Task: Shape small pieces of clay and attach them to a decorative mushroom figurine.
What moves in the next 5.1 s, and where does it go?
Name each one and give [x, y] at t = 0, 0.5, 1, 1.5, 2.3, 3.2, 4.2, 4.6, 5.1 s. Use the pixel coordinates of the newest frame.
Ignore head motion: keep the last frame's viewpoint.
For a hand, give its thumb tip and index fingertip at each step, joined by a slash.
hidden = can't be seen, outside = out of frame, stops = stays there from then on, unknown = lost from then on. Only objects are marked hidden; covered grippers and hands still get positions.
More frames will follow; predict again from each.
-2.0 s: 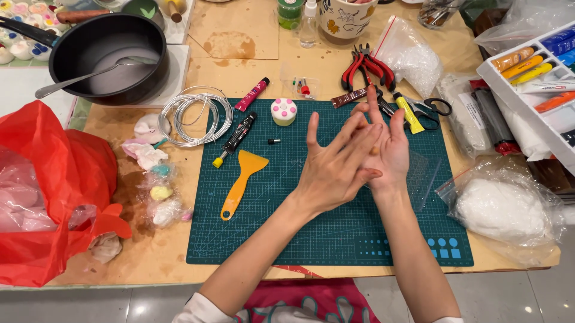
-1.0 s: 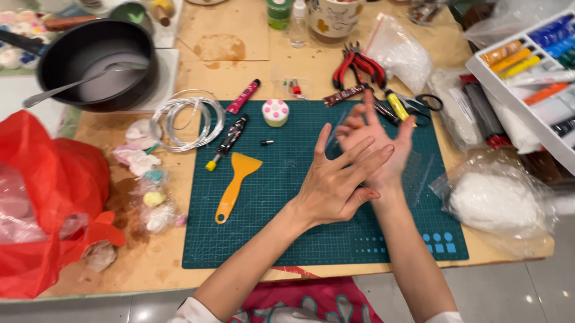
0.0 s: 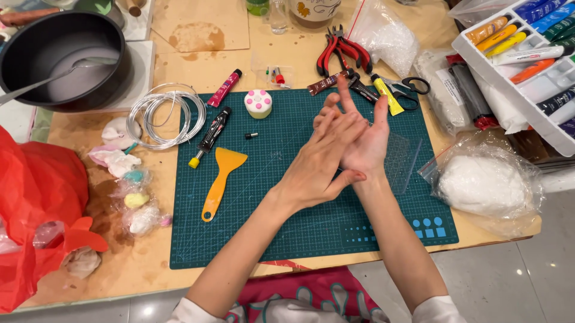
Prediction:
left hand: [366, 178]/[360, 121] [366, 186]/[359, 139] [371, 178]/[365, 130] [366, 181]/[362, 130] [362, 172]/[350, 110] [374, 183]/[371, 134] [369, 188]/[363, 137] [368, 182]/[363, 134] [365, 188]/[358, 143]
right hand: [390, 95]/[342, 76] [402, 94]/[348, 73] [393, 98]/[336, 79] [399, 99]/[339, 78] [379, 94]/[340, 79] [386, 97]/[330, 82] [399, 96]/[345, 76] [396, 96]/[337, 79] [403, 96]/[343, 75]

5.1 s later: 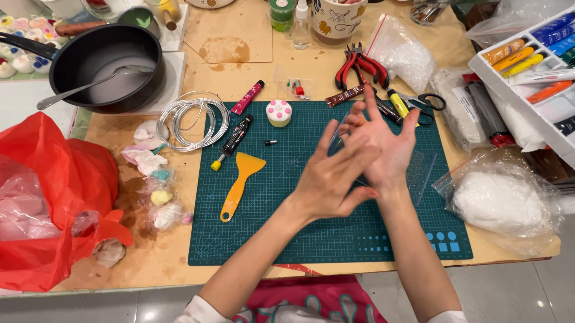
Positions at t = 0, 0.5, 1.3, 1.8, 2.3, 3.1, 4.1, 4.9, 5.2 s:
small orange clay ball: hidden [372, 142] [389, 150] [390, 151] [384, 148] [367, 157] [261, 140] [278, 134] [277, 137]
small orange clay piece: hidden [369, 118] [380, 116] [385, 115] [376, 117] [367, 119] hidden hidden hidden
left hand: [381, 193]/[375, 150] [378, 176]/[371, 133] [362, 164]/[376, 138] [360, 164]/[373, 139] [362, 157]/[369, 124] [375, 165]/[362, 147] [261, 145]/[258, 142] [277, 147]/[258, 136] [277, 145]/[264, 139]
right hand: [421, 107]/[362, 86] [443, 120]/[382, 81] [457, 121]/[399, 79] [461, 122]/[404, 80] [449, 121]/[393, 80] [439, 118]/[382, 82] [328, 109]/[315, 107] [282, 136]/[276, 137] [282, 135]/[276, 137]

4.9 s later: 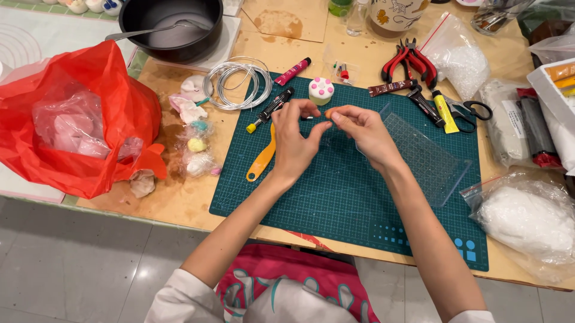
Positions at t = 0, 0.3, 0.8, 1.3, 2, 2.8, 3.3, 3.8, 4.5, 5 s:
small orange clay ball: [329, 114] [329, 115] [315, 112] [315, 107] [316, 107] stops
left hand: [328, 124]/[314, 109] [329, 121]/[319, 112] [316, 116]/[306, 103] [315, 110]/[304, 96] [317, 111]/[306, 97] [318, 109]/[307, 94] [310, 111]/[303, 95] [312, 109]/[306, 93] stops
right hand: [334, 116]/[326, 116] [334, 115]/[326, 116] [345, 106]/[339, 103] [337, 105]/[336, 89] [335, 103]/[332, 86] [335, 105]/[333, 85] [322, 117]/[336, 115] stops

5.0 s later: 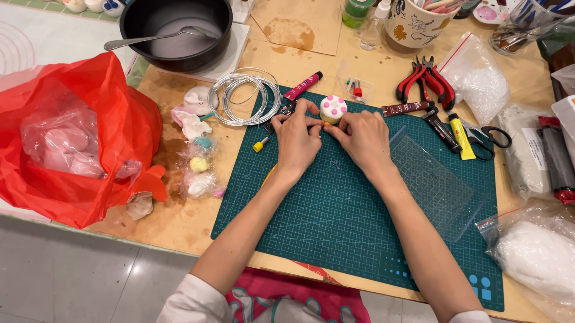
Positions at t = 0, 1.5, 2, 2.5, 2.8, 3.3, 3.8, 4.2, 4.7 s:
left hand: [317, 125]/[315, 111] [320, 129]/[316, 114] [320, 128]/[317, 113] [318, 128]/[316, 113] [318, 128]/[315, 113] [320, 130]/[317, 115] [320, 132]/[317, 117] [320, 135]/[320, 124] [331, 137]/[314, 101]
right hand: [326, 131]/[344, 132] [333, 129]/[347, 130] [333, 128]/[346, 129] [334, 130]/[346, 131] [334, 130]/[346, 131] [343, 141]/[341, 131] [337, 142]/[334, 132] [341, 142]/[338, 136] [371, 139]/[371, 122]

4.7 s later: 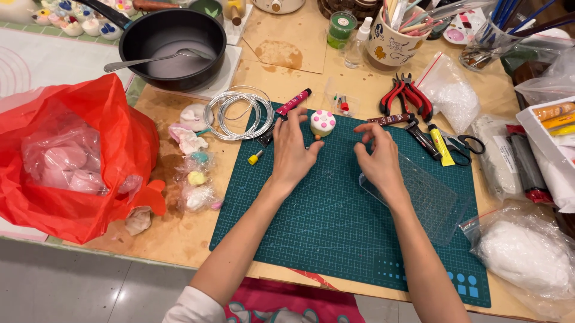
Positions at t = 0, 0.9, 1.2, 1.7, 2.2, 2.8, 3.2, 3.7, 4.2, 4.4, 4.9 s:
white mushroom figurine with pink dots: [323, 123] [323, 108] [325, 121] stops
small orange clay piece: hidden [378, 130] [367, 134] [350, 139] [351, 145] [346, 141] [343, 138] [346, 140] hidden hidden hidden
left hand: [321, 144]/[304, 111] [331, 122]/[304, 82] [330, 138]/[317, 93] [341, 134]/[341, 125] [349, 147]/[354, 135] [316, 137]/[320, 130] [340, 141]/[346, 129] [344, 141]/[341, 138] [316, 115]/[320, 114] [306, 109]/[311, 97] [311, 124]/[318, 124]
right hand: [358, 145]/[357, 130] [387, 121]/[370, 125] [383, 122]/[371, 119] [363, 134]/[346, 142] [372, 131]/[343, 142] [372, 129]/[359, 127] [350, 138]/[337, 139] [350, 140]/[336, 146] [368, 132]/[358, 130] [386, 124]/[378, 123] [357, 140]/[357, 130]

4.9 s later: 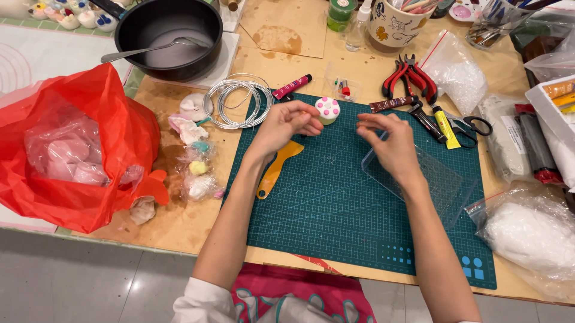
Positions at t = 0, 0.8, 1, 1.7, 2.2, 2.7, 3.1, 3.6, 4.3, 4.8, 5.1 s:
small orange clay piece: hidden [353, 139] [374, 153] hidden hidden hidden hidden [401, 149] [401, 153] [401, 155] [397, 152]
left hand: [310, 115]/[317, 115] [359, 148]/[354, 138] [371, 157]/[372, 149] [411, 210]/[429, 182] [405, 191]/[414, 152] [406, 212]/[412, 164] [406, 203]/[411, 158] [395, 191]/[396, 144] [402, 203]/[410, 162] [393, 189]/[397, 147] [393, 178]/[398, 140]
right hand: [358, 130]/[358, 119] [407, 107]/[375, 97] [402, 115]/[350, 101] [460, 117]/[401, 87] [462, 118]/[399, 86] [472, 117]/[412, 81] [468, 118]/[399, 82] [469, 117]/[397, 79] [466, 120]/[393, 82] [477, 117]/[392, 81] [461, 118]/[380, 85]

